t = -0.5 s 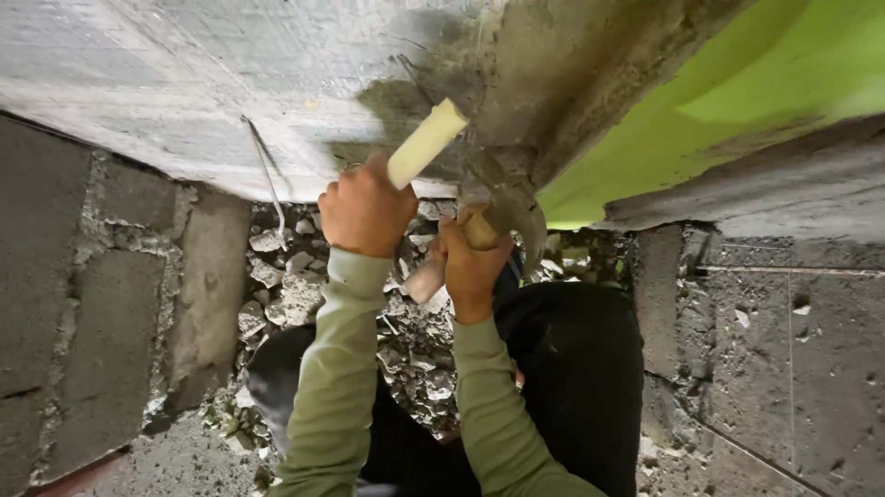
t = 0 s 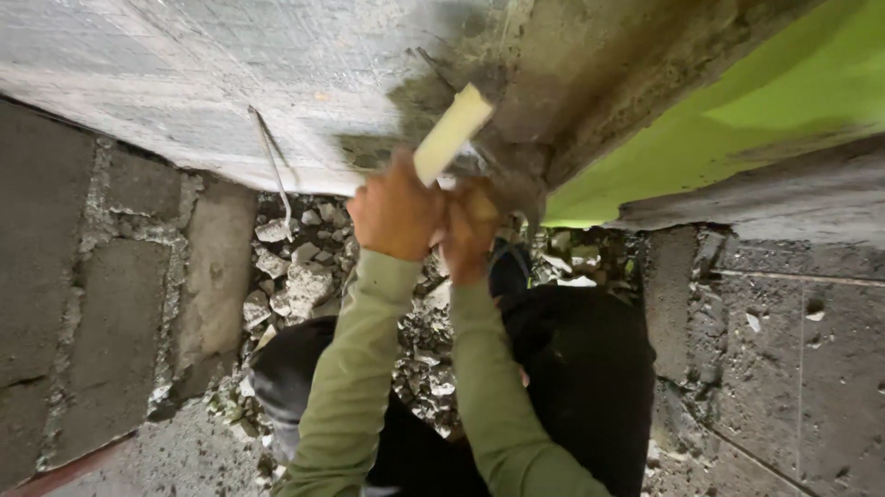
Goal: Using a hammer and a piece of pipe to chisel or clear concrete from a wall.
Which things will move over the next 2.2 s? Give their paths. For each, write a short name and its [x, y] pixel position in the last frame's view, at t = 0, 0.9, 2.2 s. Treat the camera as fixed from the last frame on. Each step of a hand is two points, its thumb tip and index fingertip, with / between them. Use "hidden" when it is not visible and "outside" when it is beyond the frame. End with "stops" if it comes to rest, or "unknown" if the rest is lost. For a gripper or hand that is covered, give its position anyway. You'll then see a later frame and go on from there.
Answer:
claw hammer with wooden handle: [489, 202] [509, 229] [588, 238]
left hand: [421, 183]/[410, 180] [426, 186]/[421, 180] [449, 195]/[451, 187]
right hand: [455, 213]/[460, 212] [464, 205]/[479, 217] [517, 224]/[539, 229]

